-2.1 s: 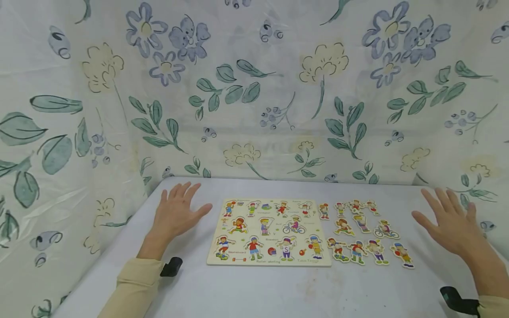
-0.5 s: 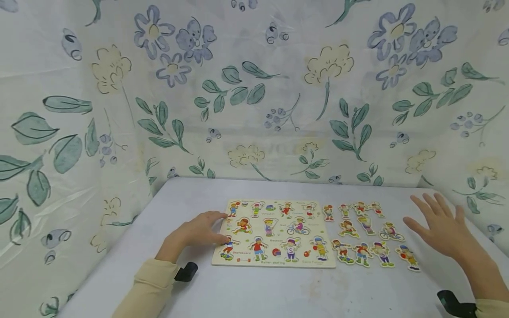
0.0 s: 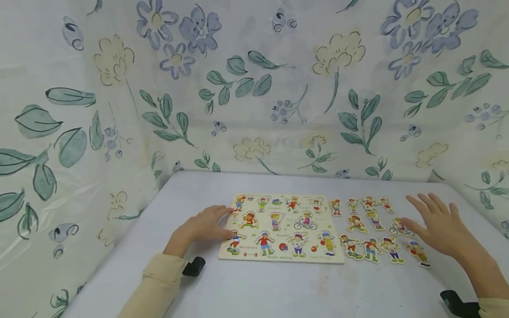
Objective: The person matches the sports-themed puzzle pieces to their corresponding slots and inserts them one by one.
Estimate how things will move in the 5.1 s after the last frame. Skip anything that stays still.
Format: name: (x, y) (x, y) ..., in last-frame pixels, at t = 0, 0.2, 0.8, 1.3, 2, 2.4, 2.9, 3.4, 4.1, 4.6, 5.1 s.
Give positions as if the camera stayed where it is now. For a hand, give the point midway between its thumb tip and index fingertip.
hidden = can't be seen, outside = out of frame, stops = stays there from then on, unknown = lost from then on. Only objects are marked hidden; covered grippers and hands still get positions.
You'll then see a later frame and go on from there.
basketball player puzzle piece: (336, 207) (336, 207) (336, 207) (336, 207) (336, 207) (336, 207) (335, 208) (337, 208) (333, 206) (329, 205) (314, 198)
right hand: (386, 207) (379, 207) (364, 207) (350, 206) (328, 205) (321, 205) (321, 207) (322, 208) (322, 206) (318, 204) (301, 199)

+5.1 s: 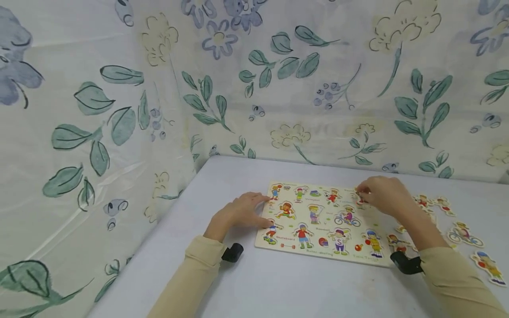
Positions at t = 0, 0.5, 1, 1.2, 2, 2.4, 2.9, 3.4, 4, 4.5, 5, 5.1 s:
basketball player puzzle piece: (359, 193) (334, 190) (314, 189) (303, 191) (275, 192) stops
right hand: (343, 193) (319, 186) (299, 184) (289, 186) (266, 188) (263, 187) (261, 189) (262, 186) (305, 175) (373, 188) (386, 201) (385, 201)

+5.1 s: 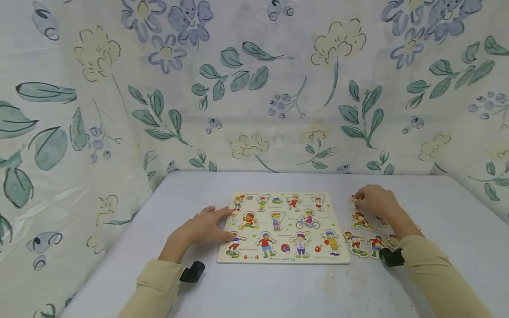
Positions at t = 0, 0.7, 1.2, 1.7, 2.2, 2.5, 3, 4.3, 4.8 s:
green-shirted child puzzle piece: (355, 201) (352, 199) (348, 197) (342, 195) (333, 196) (325, 196) (314, 191) (282, 192) (271, 198)
right hand: (340, 201) (339, 200) (335, 197) (328, 194) (320, 194) (310, 194) (300, 190) (268, 190) (258, 194)

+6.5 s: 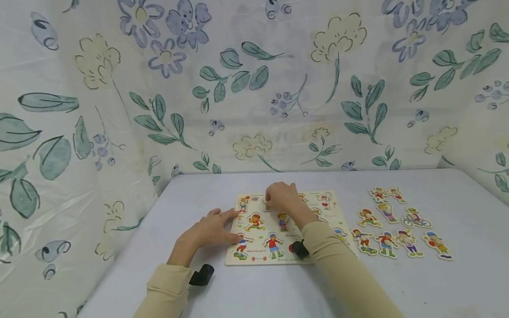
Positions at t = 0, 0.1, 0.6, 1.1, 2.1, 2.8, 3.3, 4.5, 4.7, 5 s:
right hand: (255, 202) (255, 202) (255, 201) (266, 195) (306, 184) (331, 178) (348, 185) (364, 194) stops

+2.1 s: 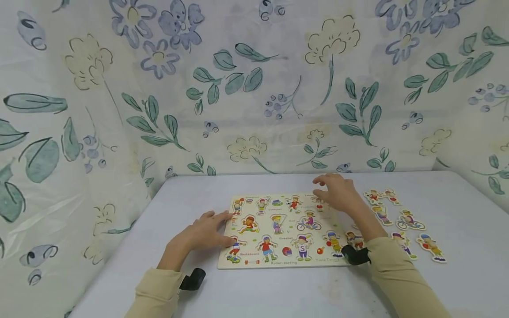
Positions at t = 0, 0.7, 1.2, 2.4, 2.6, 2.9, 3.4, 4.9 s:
red-shirted soccer player puzzle piece: (373, 196) (373, 196) (373, 196) (373, 196) (371, 199) (370, 198) (369, 195) (352, 188)
right hand: (300, 186) (326, 180) (343, 187) (359, 196) (359, 196) (358, 195) (357, 192) (338, 184)

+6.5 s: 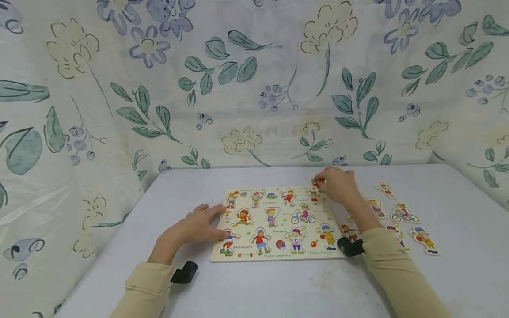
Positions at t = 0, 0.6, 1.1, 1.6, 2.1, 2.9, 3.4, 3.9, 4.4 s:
red-shirted soccer player puzzle piece: (317, 186) (308, 188) (296, 189) (290, 192) (289, 196) stops
right hand: (303, 181) (294, 182) (281, 186) (276, 187) (275, 191) (273, 193) (273, 194) (277, 193) (285, 190)

